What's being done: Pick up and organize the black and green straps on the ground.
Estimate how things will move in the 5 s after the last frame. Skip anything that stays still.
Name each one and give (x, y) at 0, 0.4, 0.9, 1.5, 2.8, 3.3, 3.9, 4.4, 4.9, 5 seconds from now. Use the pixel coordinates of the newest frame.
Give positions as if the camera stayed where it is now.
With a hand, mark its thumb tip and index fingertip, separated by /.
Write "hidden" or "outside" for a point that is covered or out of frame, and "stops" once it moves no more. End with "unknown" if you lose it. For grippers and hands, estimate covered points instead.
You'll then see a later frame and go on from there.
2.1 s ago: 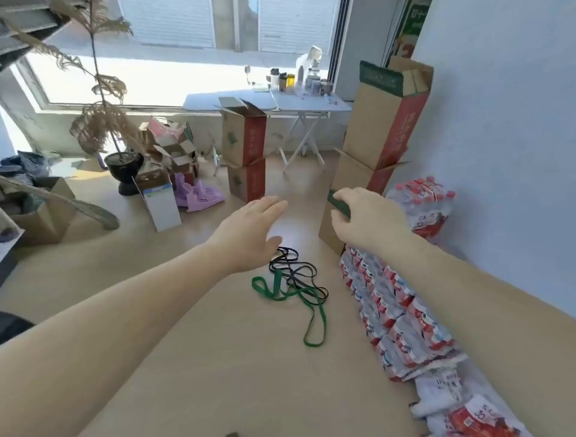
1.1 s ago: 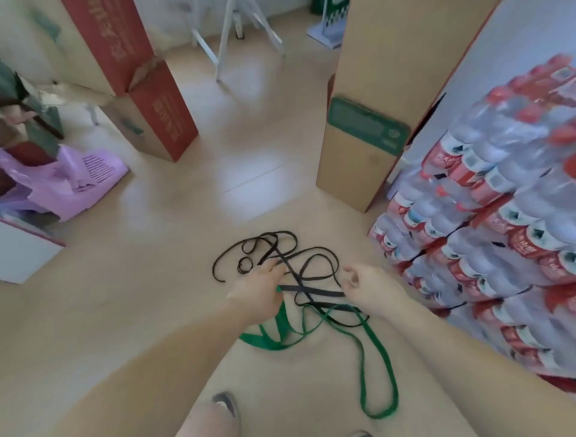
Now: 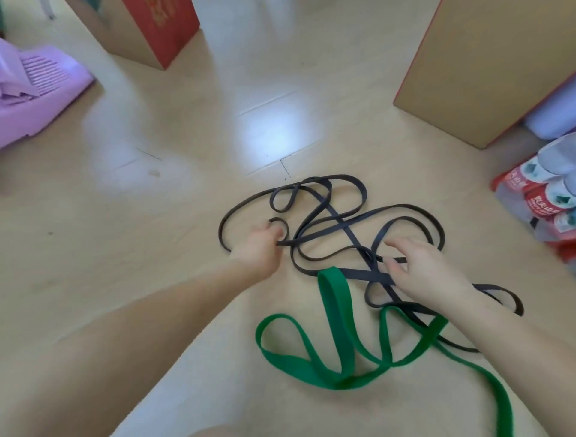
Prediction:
black strap: (347, 230) (345, 227) (364, 250) (352, 245) (329, 264) (335, 271) (324, 266) (338, 258) (402, 229) (459, 202)
green strap: (360, 351) (360, 351) (360, 351) (360, 351) (358, 351) (378, 359) (350, 346) (363, 350) (462, 404) outside
left hand: (279, 245)/(282, 235) (240, 250)/(242, 237) (347, 256)/(354, 247) (313, 250)/(299, 224) (285, 335)/(284, 293) (355, 359)/(342, 304) (315, 311)/(294, 290) (342, 296)/(338, 275) (493, 317)/(501, 231) unknown
right hand: (387, 256)/(385, 239) (352, 260)/(350, 242) (386, 265)/(385, 251) (441, 361)/(445, 279) (388, 353)/(393, 278) (355, 320)/(369, 293) (348, 331)/(375, 293) (348, 333)/(355, 309) (559, 417)/(484, 263) unknown

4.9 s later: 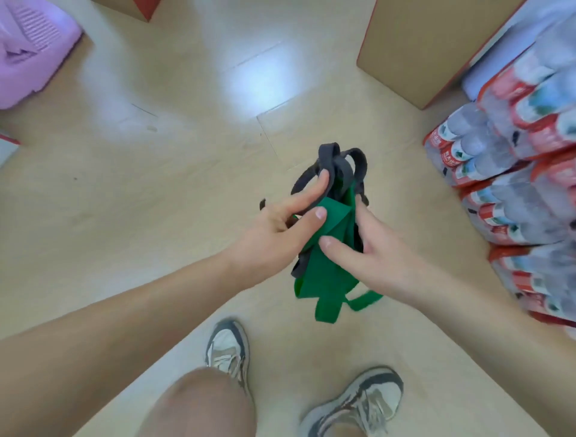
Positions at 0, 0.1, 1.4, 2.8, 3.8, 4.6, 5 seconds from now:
black strap: (335, 176) (378, 139) hidden hidden hidden hidden hidden
green strap: (328, 261) (363, 274) hidden hidden outside outside outside
left hand: (317, 211)/(327, 175) (353, 209)/(374, 153) unknown
right hand: (321, 239)/(330, 191) (367, 239)/(402, 154) unknown

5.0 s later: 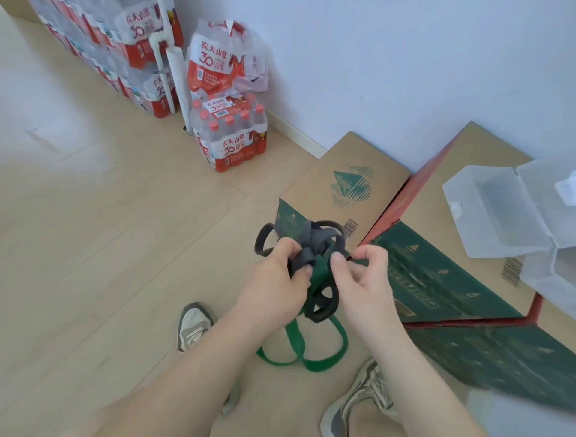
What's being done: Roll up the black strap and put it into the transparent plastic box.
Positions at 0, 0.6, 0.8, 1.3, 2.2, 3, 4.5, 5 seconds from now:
black strap: (313, 250) (317, 270) (325, 257) (363, 247) (361, 247) (355, 270) (360, 261) (368, 246)
green strap: (306, 338) (294, 345) stops
left hand: (307, 262)/(307, 261) (292, 280)/(288, 253) (327, 275)/(330, 240) (339, 257)/(343, 243) (337, 262)/(346, 254) (361, 273)/(357, 247) (375, 298)/(370, 250) (368, 251)/(363, 236)
right hand: (336, 256)/(349, 250) (330, 258)/(334, 253) (338, 251)/(340, 240) (398, 241)/(408, 235) (376, 248)/(392, 240) (365, 283)/(375, 276) (382, 255)/(382, 242) (387, 276)/(402, 271)

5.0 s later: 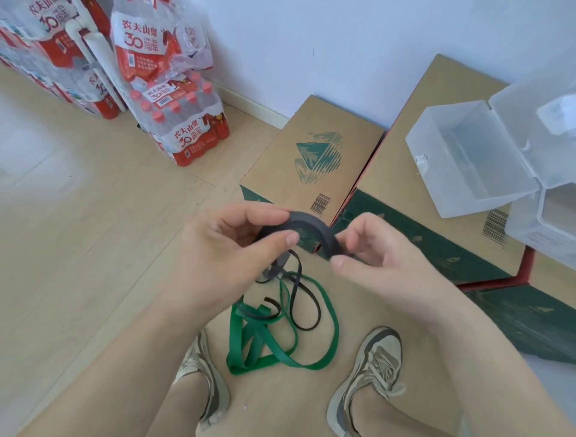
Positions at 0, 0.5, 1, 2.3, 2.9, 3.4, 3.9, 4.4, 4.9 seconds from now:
black strap: (301, 230) (300, 254) (302, 217) (310, 255) (314, 260) (311, 254) (315, 246) (304, 254) (313, 247)
left hand: (294, 238)/(286, 219) (314, 249)/(294, 220) (268, 222)/(266, 193) (312, 257)/(318, 237) (292, 290)/(293, 279) (297, 259)/(301, 243) (288, 250)/(279, 230) (323, 267)/(300, 225) (289, 244)/(288, 241)
right hand: (335, 260)/(351, 251) (320, 246)/(312, 235) (362, 227)/(360, 215) (332, 274)/(313, 222) (327, 254)/(321, 233) (335, 265)/(324, 243) (376, 264)/(369, 248) (312, 264)/(305, 227) (344, 267)/(338, 247)

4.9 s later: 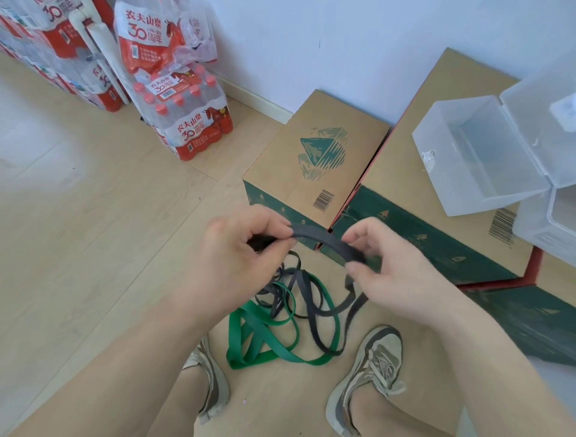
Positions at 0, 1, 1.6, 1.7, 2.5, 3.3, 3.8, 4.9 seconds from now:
black strap: (315, 243) (318, 258) (318, 236) (325, 236) (315, 231) (310, 246) (312, 249) (306, 243)
left hand: (291, 239)/(290, 236) (292, 246)/(308, 237) (292, 259)/(292, 243) (295, 253)/(299, 242) (292, 228)/(285, 225) (305, 241)/(306, 222) (301, 238)/(305, 226) (289, 226)/(292, 218)
right hand: (346, 264)/(341, 244) (323, 275)/(338, 254) (354, 229)/(349, 220) (358, 228)/(353, 222) (344, 242)/(342, 225) (311, 248)/(304, 234) (319, 249)/(312, 222) (314, 232)/(313, 237)

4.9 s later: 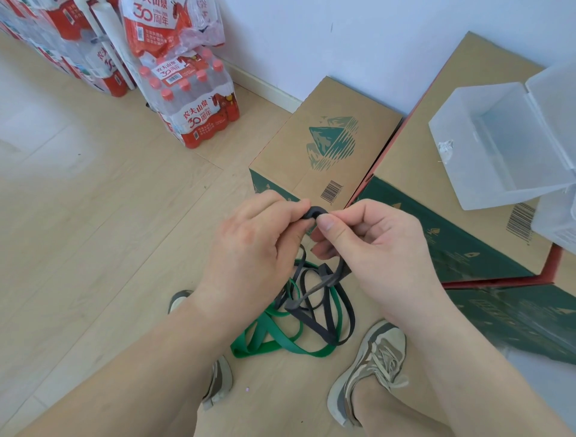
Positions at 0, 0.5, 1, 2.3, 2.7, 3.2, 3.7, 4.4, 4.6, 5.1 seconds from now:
black strap: (317, 234) (322, 238) (322, 238) (308, 219) (318, 221) (316, 231) (310, 220) (318, 216) (313, 202) (311, 235)
left hand: (300, 216)/(302, 208) (316, 230)/(304, 232) (311, 231)/(314, 230) (289, 214)/(294, 202) (304, 221)/(303, 214) (312, 231)/(309, 187) (308, 224)/(296, 213) (305, 228)/(308, 212) (302, 215)/(296, 205) (310, 242)/(319, 217)
right hand: (326, 222)/(325, 228) (326, 228)/(325, 230) (327, 225)/(329, 231) (319, 222)/(318, 214) (326, 221)/(324, 214) (327, 221)/(308, 214) (319, 227)/(319, 210) (320, 229)/(335, 208) (317, 221)/(328, 199) (334, 239)/(309, 230)

